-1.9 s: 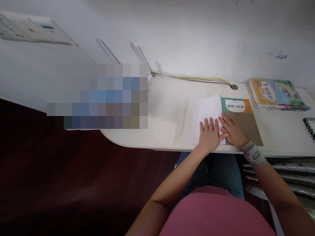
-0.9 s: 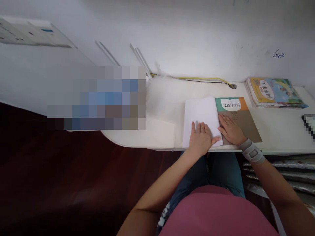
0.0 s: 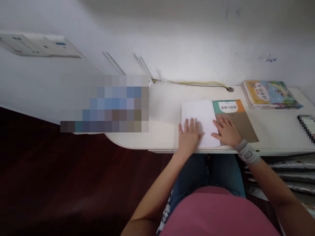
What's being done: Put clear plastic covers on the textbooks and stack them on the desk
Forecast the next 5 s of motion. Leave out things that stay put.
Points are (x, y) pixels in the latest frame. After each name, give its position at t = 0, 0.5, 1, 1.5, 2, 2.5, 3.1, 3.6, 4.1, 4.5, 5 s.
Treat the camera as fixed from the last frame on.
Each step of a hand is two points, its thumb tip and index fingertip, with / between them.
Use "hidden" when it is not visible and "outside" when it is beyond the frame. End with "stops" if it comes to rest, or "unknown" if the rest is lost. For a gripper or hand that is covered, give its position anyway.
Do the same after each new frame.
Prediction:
green and orange illustrated textbook: (218, 123) (214, 126) (223, 124) (232, 122) (231, 122) (227, 126) (224, 125) (214, 119) (216, 120) (214, 121) (217, 121)
clear plastic book cover: (187, 126) (188, 127) (220, 119) (232, 120) (231, 120) (227, 124) (225, 122) (215, 117) (216, 119) (214, 120) (218, 120)
left hand: (200, 133)/(196, 123) (172, 123)/(176, 127) (206, 94)/(204, 91) (207, 104)/(210, 111) (206, 107)/(207, 112) (202, 114)/(199, 106) (207, 101)/(206, 101) (194, 100)/(193, 96) (212, 110)/(206, 104) (206, 110)/(203, 103) (212, 116)/(211, 107)
right hand: (211, 134)/(213, 122) (205, 154)/(209, 133) (228, 140)/(222, 134) (252, 131)/(244, 127) (256, 130)/(246, 128) (250, 121)/(252, 121) (248, 113)/(247, 113) (234, 103)/(233, 102) (228, 102)/(228, 99) (214, 110)/(216, 105) (203, 106)/(203, 107)

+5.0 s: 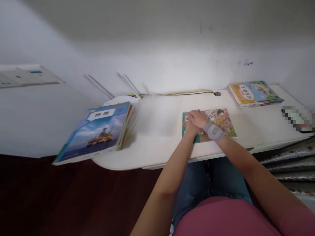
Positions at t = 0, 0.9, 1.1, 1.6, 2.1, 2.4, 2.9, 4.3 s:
green and orange illustrated textbook: (210, 125) (207, 125) (206, 125) (207, 123) (205, 119) (205, 119) (206, 123) (211, 127)
clear plastic book cover: (210, 124) (207, 124) (206, 124) (207, 122) (205, 118) (205, 118) (206, 122) (211, 126)
left hand: (204, 121)/(202, 112) (188, 117)/(184, 113) (184, 114)/(180, 109) (188, 112)/(184, 104) (188, 111)/(185, 111) (187, 111)/(184, 113) (187, 113)/(184, 119) (188, 127)/(184, 133)
right hand: (193, 113)/(194, 113) (217, 114)/(216, 110) (217, 113)/(216, 111) (217, 112)/(216, 112) (222, 109)/(221, 107) (223, 106)/(224, 106) (223, 107)/(223, 109) (224, 108)/(225, 108)

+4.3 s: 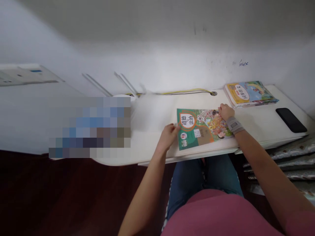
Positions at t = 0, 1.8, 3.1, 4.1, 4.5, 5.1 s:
green and orange illustrated textbook: (204, 127) (252, 89) (247, 91) stops
clear plastic book cover: (204, 126) (252, 89) (247, 90) stops
clear plastic book cover: hidden hidden (150, 117) (165, 114) (187, 104) (196, 129)
left hand: (181, 127)/(177, 133) (230, 88)/(226, 84) (168, 126)/(164, 126) (174, 119)/(175, 117) (167, 126)/(167, 119) (163, 146)/(163, 140)
right hand: (220, 108)/(220, 108) (262, 126)/(261, 124) (197, 123)/(197, 116) (193, 127)/(195, 114) (222, 120)/(218, 113) (224, 143)/(222, 132)

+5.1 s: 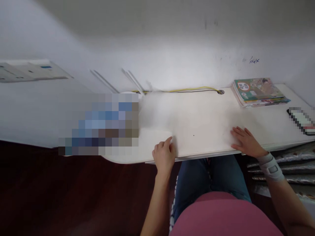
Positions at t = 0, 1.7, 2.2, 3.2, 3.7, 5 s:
blue physics textbook: (103, 127) (107, 100) (205, 123) (182, 126) (181, 125) (192, 125)
left hand: (170, 144)/(170, 138) (84, 115)/(85, 115) (188, 119)/(191, 118) (159, 130)/(163, 126) (167, 135)/(163, 134) (221, 144)/(217, 131)
right hand: (232, 143)/(230, 132) (234, 136)/(233, 129) (235, 135)/(233, 128) (235, 135)/(233, 128) (221, 139)/(220, 130) (221, 140)/(219, 131)

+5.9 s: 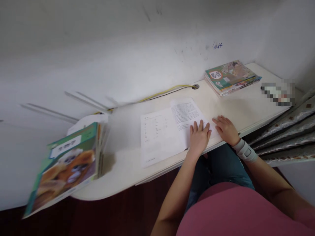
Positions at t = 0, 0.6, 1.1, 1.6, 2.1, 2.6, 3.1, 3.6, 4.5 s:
blue physics textbook: (174, 130) (175, 130) (178, 131) (179, 131) (180, 131) (181, 130) (181, 130) stops
left hand: (210, 132)/(208, 124) (213, 131)/(211, 123) (214, 132)/(210, 123) (217, 133)/(213, 123) (213, 131)/(203, 121) (214, 131)/(205, 121) (216, 131)/(209, 121) (212, 127)/(203, 114) (214, 125)/(207, 113)
right hand: (217, 126)/(212, 119) (223, 124)/(218, 112) (217, 122)/(218, 113) (216, 123)/(218, 114) (216, 123)/(218, 114) (216, 124)/(219, 114) (216, 125)/(217, 114) (216, 123)/(215, 111) (214, 125)/(215, 112)

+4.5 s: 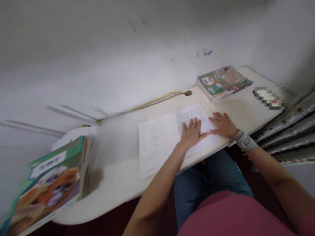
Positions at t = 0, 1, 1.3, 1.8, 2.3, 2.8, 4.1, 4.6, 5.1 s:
clear plastic book cover: (180, 135) (181, 133) (182, 132) (185, 130) (186, 129) (184, 129) (179, 135) stops
blue physics textbook: (176, 138) (178, 135) (179, 134) (184, 132) (185, 132) (185, 130) (179, 137) stops
left hand: (209, 132)/(201, 120) (204, 132)/(196, 120) (205, 130)/(198, 119) (208, 130)/(200, 117) (210, 129)/(202, 117) (167, 136)/(156, 129) (155, 149)/(147, 140) unknown
right hand: (209, 132)/(209, 118) (210, 132)/(209, 119) (210, 131)/(208, 119) (211, 131)/(209, 119) (211, 130)/(209, 119) (211, 124)/(211, 116) (181, 146)/(180, 132) (182, 146)/(181, 131) (189, 133)/(186, 128)

